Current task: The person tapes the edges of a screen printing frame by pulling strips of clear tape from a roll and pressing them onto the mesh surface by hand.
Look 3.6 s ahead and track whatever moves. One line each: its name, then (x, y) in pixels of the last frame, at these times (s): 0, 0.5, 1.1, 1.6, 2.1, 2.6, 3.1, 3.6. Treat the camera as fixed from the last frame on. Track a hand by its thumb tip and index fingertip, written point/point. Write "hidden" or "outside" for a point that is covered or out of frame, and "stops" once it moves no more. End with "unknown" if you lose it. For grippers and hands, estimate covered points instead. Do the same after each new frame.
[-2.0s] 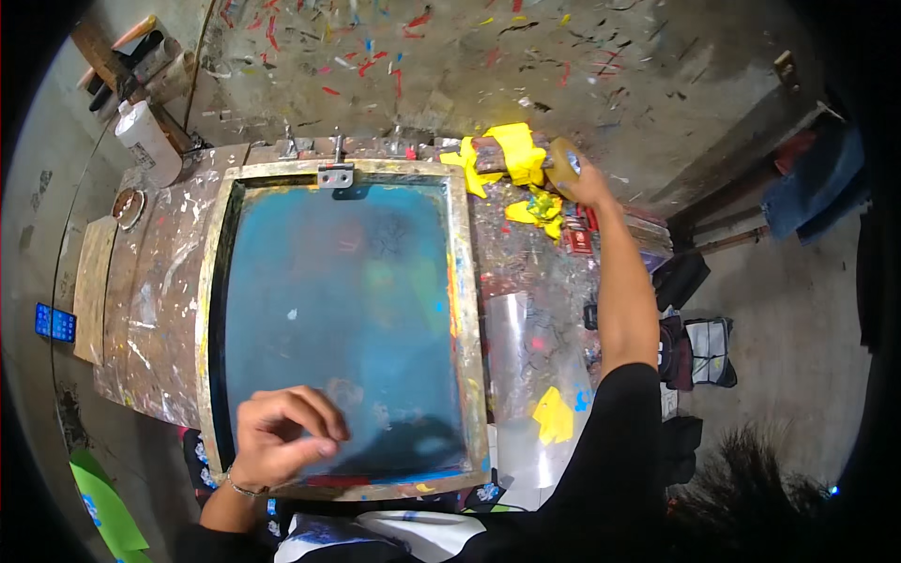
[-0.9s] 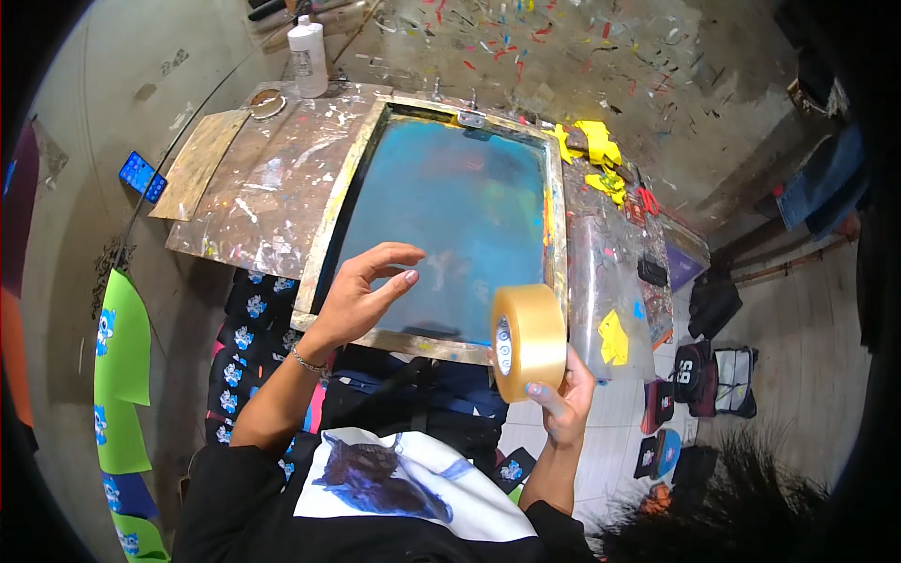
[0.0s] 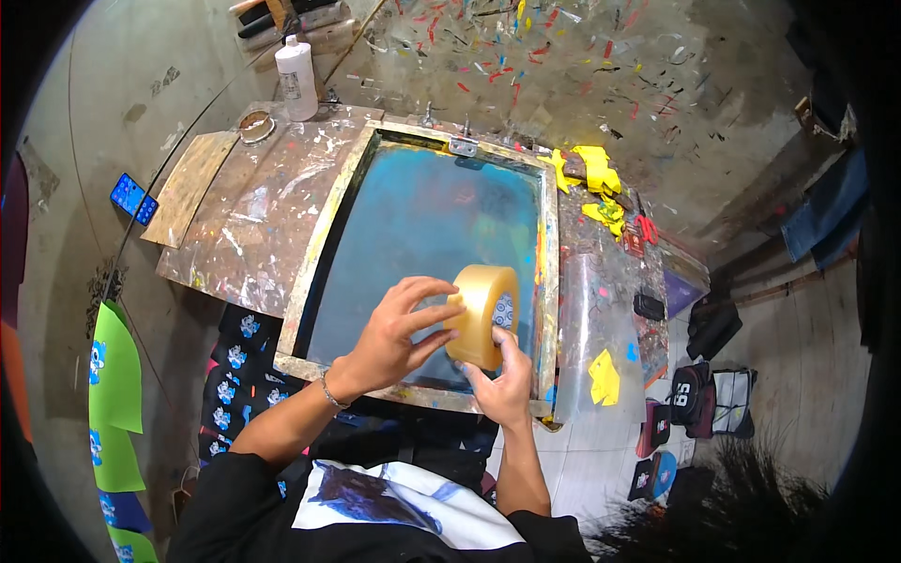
roll of clear packing tape: (483, 315) (473, 315) (472, 319) (471, 321) (467, 326) (466, 335) (463, 331) (456, 326)
left hand: (452, 334)/(463, 302) (447, 335)/(449, 307) (447, 335)/(448, 309) (446, 337)/(447, 310) (446, 344)/(444, 311) (443, 349)/(436, 323) (440, 348)/(436, 323) (435, 343)/(431, 319)
right hand: (462, 361)/(481, 330) (453, 361)/(469, 326) (452, 363)/(468, 328) (450, 364)/(468, 328) (445, 372)/(466, 335) (448, 377)/(465, 340) (451, 375)/(463, 338) (446, 373)/(459, 334)

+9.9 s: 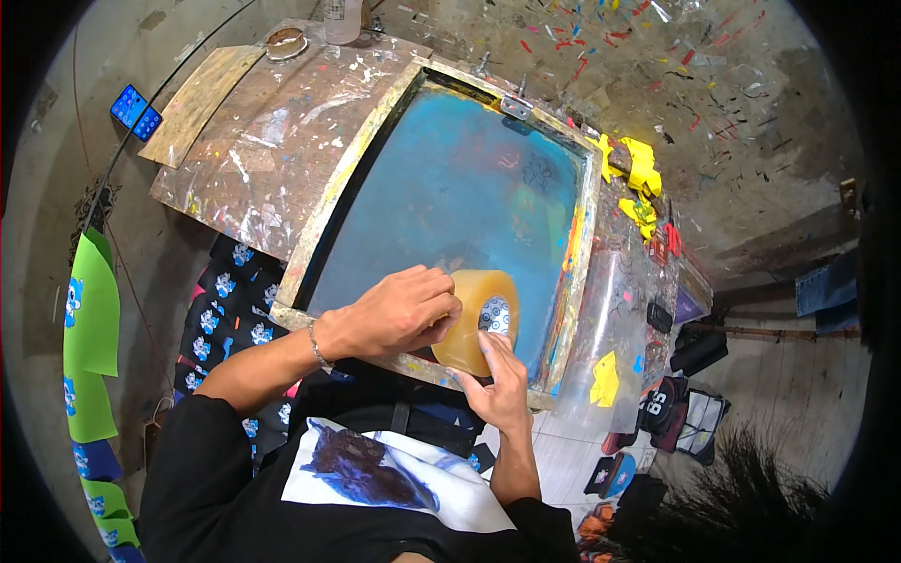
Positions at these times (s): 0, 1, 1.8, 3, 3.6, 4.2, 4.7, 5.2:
roll of clear packing tape: (477, 322) (483, 319) (497, 316) (477, 326) (478, 335) (474, 353) (477, 359) (489, 437)
left hand: (437, 324)/(451, 314) (453, 326)/(465, 313) (437, 326)/(449, 311) (438, 347)/(445, 338) (433, 336)/(440, 322) (423, 351)/(432, 326) (475, 300)/(471, 297) (289, 77)/(263, 100)
right hand: (455, 370)/(476, 331) (464, 366)/(485, 327) (476, 363)/(504, 323) (469, 383)/(486, 338) (459, 384)/(483, 338) (440, 400)/(472, 358) (468, 383)/(487, 338) (492, 451)/(493, 394)

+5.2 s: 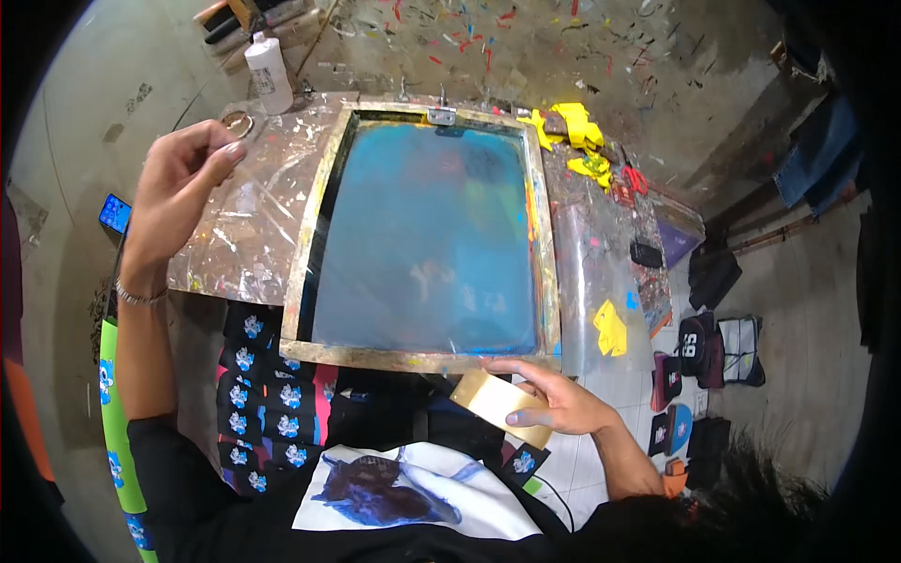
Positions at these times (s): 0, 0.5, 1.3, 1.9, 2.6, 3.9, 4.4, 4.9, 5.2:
roll of clear packing tape: (501, 407) (489, 445) (521, 459) (564, 443) (557, 457) (666, 308) (670, 304) (663, 296) (657, 286)
strip of clear tape: (352, 263) (338, 315) (442, 301) (170, 438) (172, 405) (231, 480) (258, 442) (246, 504) (249, 464)
left hand: (243, 148)/(230, 168) (260, 210)/(245, 221) (389, 165)/(381, 173) (32, 254)/(35, 259) (61, 256)/(63, 268) (105, 222)/(118, 216) (164, 173)/(182, 165) (119, 209)/(135, 189) (176, 175)/(188, 169)
right hand: (506, 418)/(494, 367) (462, 438)/(454, 422) (512, 464)/(512, 416) (546, 480)/(533, 467) (551, 464)/(538, 453) (662, 284)/(662, 277) (661, 284)/(665, 270) (667, 292)/(687, 273) (592, 379)/(613, 333)

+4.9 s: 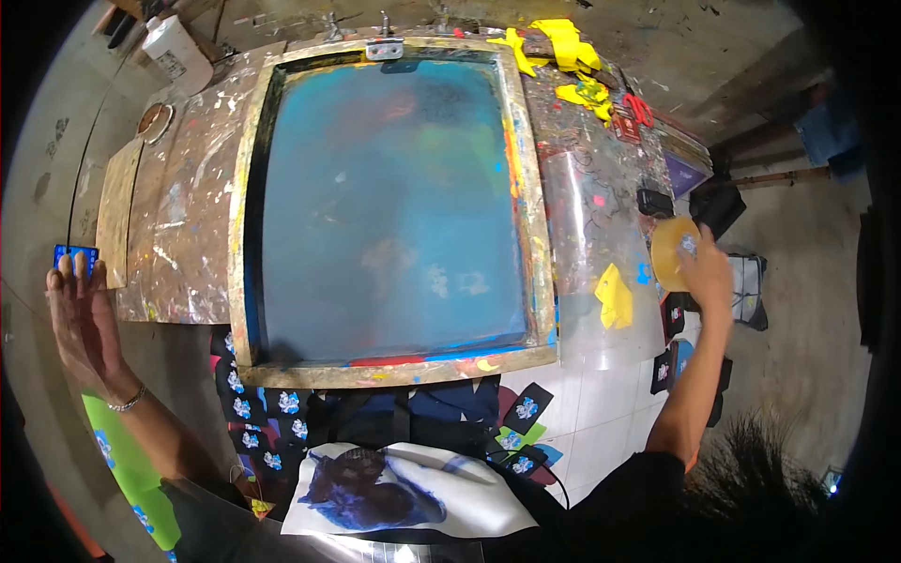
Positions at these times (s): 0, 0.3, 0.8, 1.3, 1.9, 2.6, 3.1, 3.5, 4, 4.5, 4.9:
strip of clear tape: (253, 535) (239, 516) (285, 496) (435, 263) (445, 270) (448, 275) (451, 275) stops
left hand: (51, 297)/(58, 268) (74, 254)/(82, 240) (78, 205)/(87, 178) (420, 112)/(420, 110) (447, 153)/(438, 147) (450, 160)/(440, 153) (451, 163)/(441, 148) (443, 167)/(429, 112) (439, 221)/(426, 144) (458, 175)/(437, 109) (452, 216)/(430, 141)
right hand: (681, 252)/(704, 229) (574, 483)/(615, 428) outside/(489, 549) (446, 468)/(450, 383) (434, 465)/(448, 382) (441, 467)/(451, 383) stops

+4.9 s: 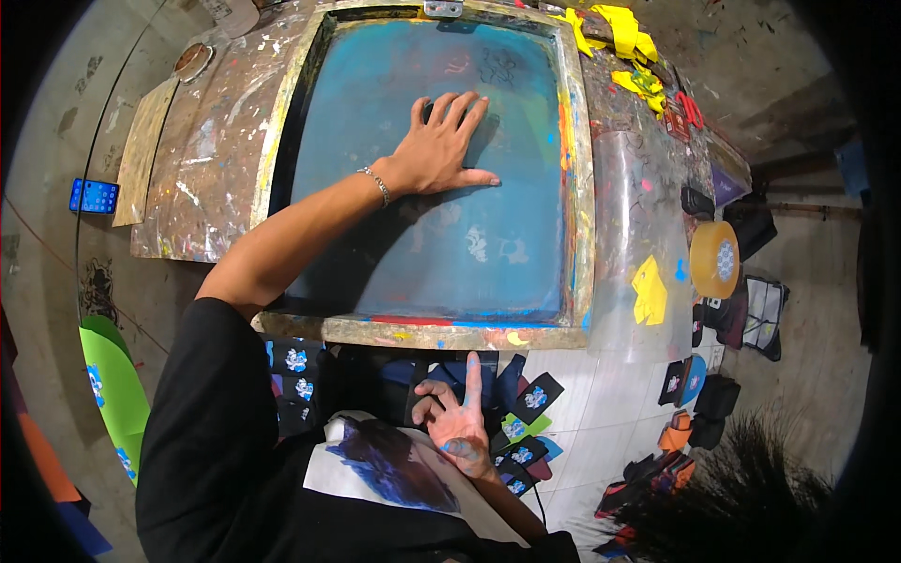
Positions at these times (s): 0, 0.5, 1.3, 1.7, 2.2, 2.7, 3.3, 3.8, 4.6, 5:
left hand: (494, 180)/(480, 100) (490, 217)/(484, 130) (490, 199)/(485, 119) (484, 253)/(476, 159) (487, 184)/(469, 102) (487, 266)/(485, 175) (489, 272)/(494, 191) (489, 311)/(499, 228) (439, 418)/(473, 402) (450, 411)/(464, 391)

